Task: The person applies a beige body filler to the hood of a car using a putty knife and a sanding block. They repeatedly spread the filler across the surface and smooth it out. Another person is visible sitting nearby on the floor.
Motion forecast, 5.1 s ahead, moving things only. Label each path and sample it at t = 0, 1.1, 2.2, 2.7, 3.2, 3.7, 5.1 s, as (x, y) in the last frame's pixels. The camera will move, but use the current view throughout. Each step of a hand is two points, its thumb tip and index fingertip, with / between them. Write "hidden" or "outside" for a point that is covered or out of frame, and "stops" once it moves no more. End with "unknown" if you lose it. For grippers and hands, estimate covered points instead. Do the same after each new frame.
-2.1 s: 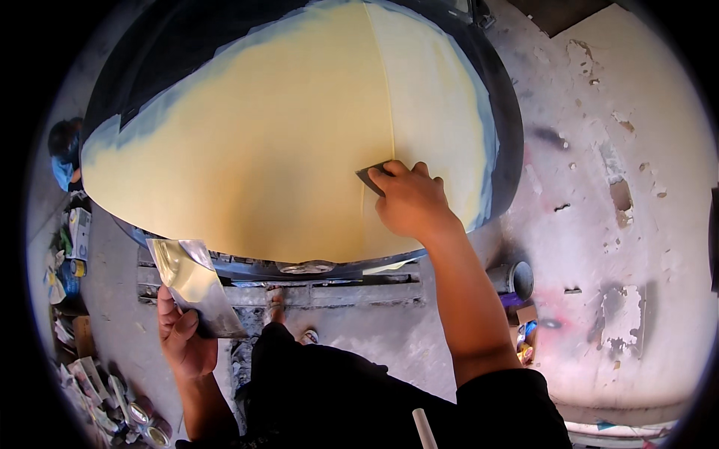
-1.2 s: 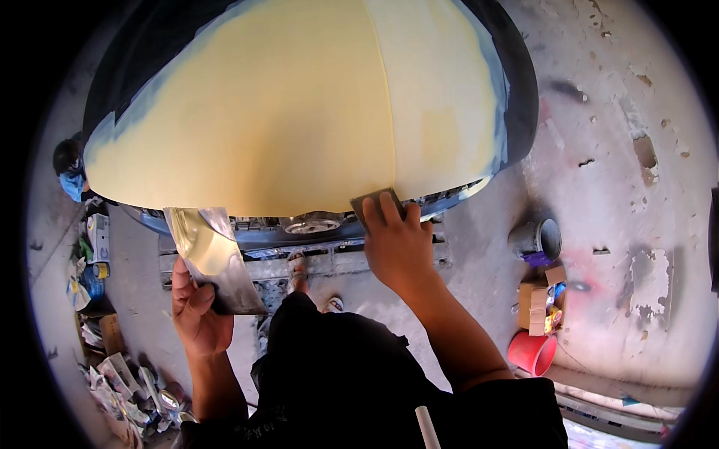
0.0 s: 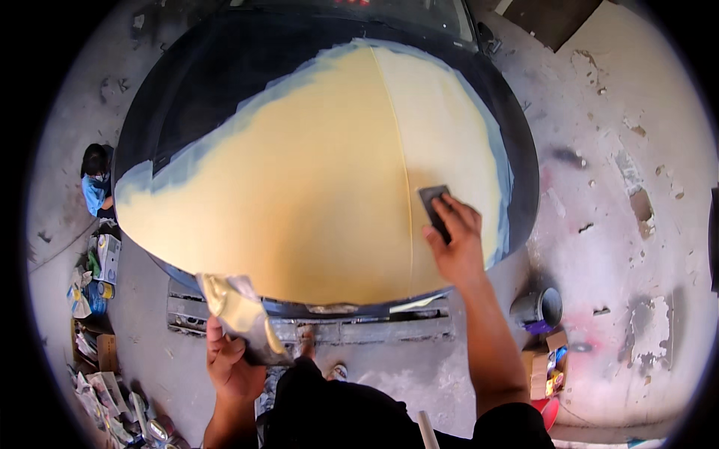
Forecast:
small black filler spreader: (437, 210) (364, 45) (371, 148) (385, 249) (383, 310) (351, 372) (415, 357)
wide metal putty blade with filler: (244, 318) (120, 259) (181, 333) (197, 350) (211, 353) (305, 339) (325, 323)
left hand: (238, 349)/(223, 301) (131, 277)/(126, 259) (180, 355)/(162, 321) (193, 370)/(174, 336) (208, 377)/(191, 339) (298, 368)/(289, 329) (318, 352)/(307, 307)
right hand: (427, 230)/(435, 203) (368, 50)/(369, 49) (385, 162)/(376, 144) (392, 275)/(385, 245) (379, 337)/(380, 309) (359, 405)/(354, 379) (414, 373)/(417, 351)

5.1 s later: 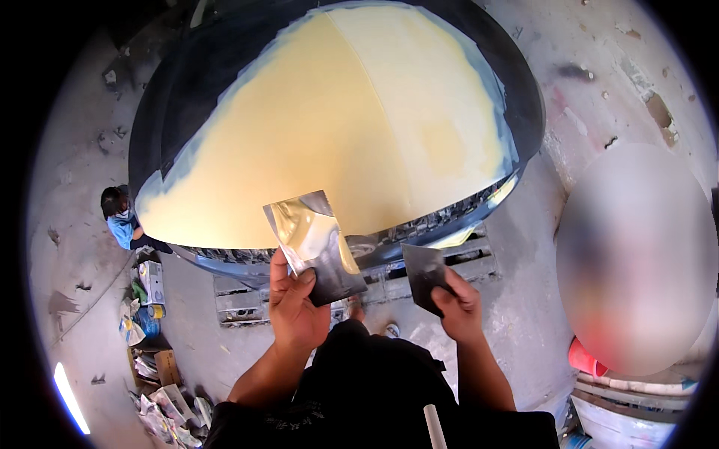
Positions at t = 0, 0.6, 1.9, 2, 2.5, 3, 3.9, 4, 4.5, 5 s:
small black filler spreader: (426, 277) (433, 304) (457, 100) (440, 56) (353, 6) (334, 10) (345, 33) (346, 34) (361, 56) (385, 96)
wide metal putty blade with filler: (313, 247) (411, 260) (263, 203) (229, 222) (177, 306) (181, 320) (197, 300) (198, 300) (212, 300) (228, 297)
left hand: (310, 277)/(295, 236) (382, 300)/(398, 268) (273, 246)/(241, 211) (238, 255)/(210, 224) (175, 314)/(166, 308) (175, 326)/(169, 323) (197, 312)/(184, 298) (198, 313)/(185, 298) (214, 321)/(197, 298) (228, 321)/(211, 293)
right hand: (429, 296)/(425, 269) (445, 279)/(444, 252) (458, 123)/(453, 94) (449, 70)/(439, 49) (358, 9)/(357, 11) (338, 11)/(340, 14) (355, 32)/(350, 33) (356, 33)/(350, 34) (373, 57)/(363, 58) (400, 100)/(386, 94)

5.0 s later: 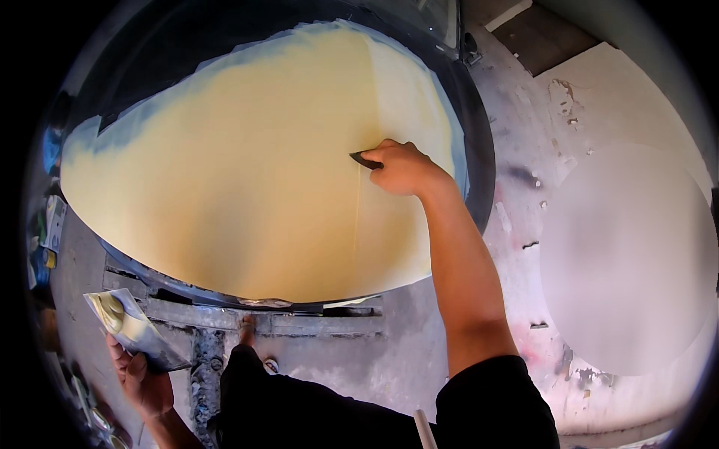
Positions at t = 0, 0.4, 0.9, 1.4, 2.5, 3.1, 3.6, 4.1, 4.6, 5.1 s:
small black filler spreader: (366, 159) (364, 207) (358, 260) (354, 298) (393, 301) (311, 316) (337, 309) (322, 374) (361, 299) (318, 368)
wide metal putty blade with filler: (135, 330) (146, 331) (145, 333) (151, 335) (237, 341) (214, 300) (228, 311) (277, 321) (241, 316) (285, 325)
left hand: (135, 362)/(116, 317) (147, 364)/(127, 318) (145, 369)/(124, 320) (151, 371)/(129, 319) (230, 374)/(221, 320) (199, 331)/(202, 275) (214, 339)/(217, 286) (265, 352)/(264, 304) (230, 344)/(226, 289) (273, 356)/(273, 307)
right hand: (380, 173)/(367, 156) (382, 227)/(369, 203) (369, 288)/(362, 258) (353, 325)/(354, 295) (381, 313)/(399, 290) (295, 339)/(311, 311) (318, 329)/(335, 304) (315, 408)/(323, 378) (342, 312)/(365, 292) (316, 402)/(319, 369)

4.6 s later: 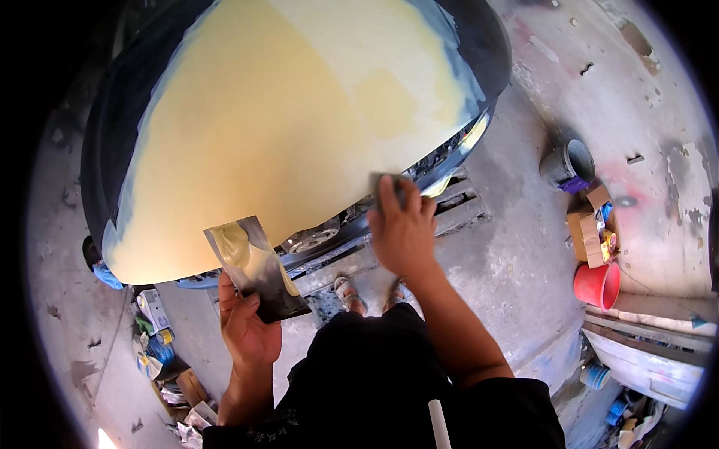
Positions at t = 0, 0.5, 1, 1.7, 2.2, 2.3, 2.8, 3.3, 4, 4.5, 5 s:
small black filler spreader: (389, 190) (343, 287) (446, 299) (490, 257) (371, 197) (342, 154) (273, 126) outside outside outside (272, 13)
wide metal putty blade with filler: (255, 269) (285, 258) (414, 269) (481, 237) (326, 246) (304, 217) (219, 163) (192, 248) (217, 297) (217, 301) (235, 320)
left hand: (252, 299)/(234, 254) (284, 294)/(267, 246) (402, 295)/(398, 242) (448, 285)/(473, 243) (303, 268)/(300, 219) (279, 257)/(269, 204) (223, 210)/(199, 174) (199, 272)/(171, 255) (222, 311)/(195, 307) (218, 313)/(199, 305) (240, 341)/(216, 321)
right hand: (376, 213)/(389, 180) (358, 328)/(342, 289) (448, 282)/(426, 263) (499, 245)/(496, 206) (405, 219)/(365, 210) (377, 183)/(337, 163) (309, 159)/(280, 130) outside outside outside (287, 9)/(281, 14)

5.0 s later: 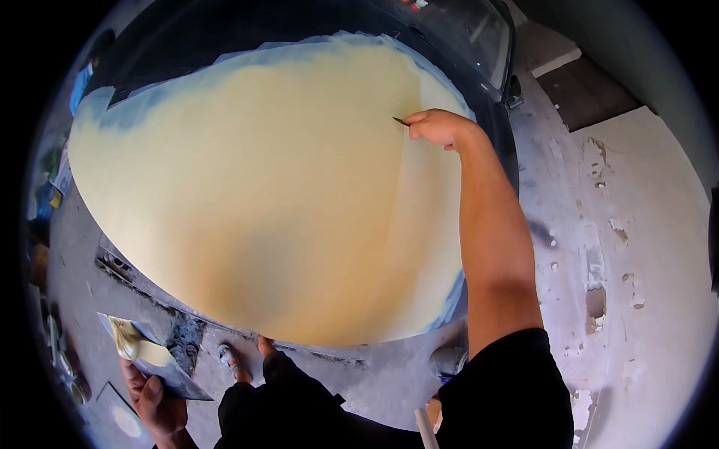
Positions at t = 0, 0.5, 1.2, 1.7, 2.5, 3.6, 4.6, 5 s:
small black filler spreader: (402, 121) (396, 170) (382, 254) (365, 313) (352, 363) (336, 405) (386, 345) (349, 358)
wide metal putty blade with filler: (152, 356) (159, 374) (171, 384) (184, 387) (207, 399) (294, 384) (212, 365) (205, 359)
left hand: (152, 385)/(128, 335) (160, 402)/(136, 347) (169, 413)/(146, 358) (179, 416)/(157, 360) (201, 428)/(184, 378) (289, 412)/(276, 376) (207, 387)/(192, 348) (200, 383)/(183, 343)
right hand: (416, 137)/(404, 127) (410, 192)/(398, 174) (390, 276)/(385, 247) (369, 339)/(370, 309) (346, 386)/(352, 365) (333, 431)/(335, 416) (370, 357)/(389, 337) (335, 372)/(354, 352)

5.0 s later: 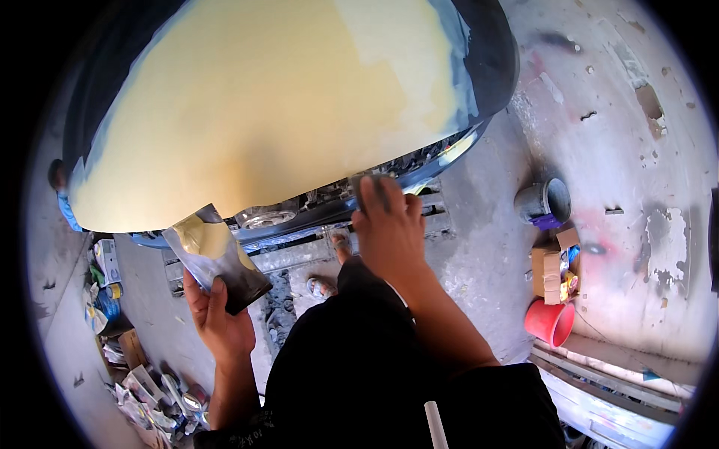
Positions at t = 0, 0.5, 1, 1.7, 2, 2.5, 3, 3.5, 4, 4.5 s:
small black filler spreader: (370, 190) (368, 191) (350, 187) (344, 192) (399, 164) (329, 227) (338, 250) (373, 189) (383, 184) (402, 181)
wide metal putty blade with filler: (217, 259) (213, 263) (217, 264) (220, 267) (218, 273) (228, 269) (242, 250) (224, 252) (217, 257) hidden
left hand: (217, 285)/(193, 255) (214, 290)/(192, 260) (218, 292)/(194, 260) (222, 295)/(198, 261) (220, 300)/(196, 268) (226, 296)/(205, 262) (247, 279)/(219, 243) (227, 281)/(201, 249) (221, 285)/(194, 255) unknown
right hand: (363, 215)/(371, 180) (357, 214)/(370, 178) (338, 212)/(348, 176) (335, 218)/(344, 182) (393, 180)/(407, 153) (323, 256)/(327, 212) (338, 287)/(332, 253) (362, 218)/(368, 186) (369, 210)/(376, 178) (386, 200)/(399, 170)

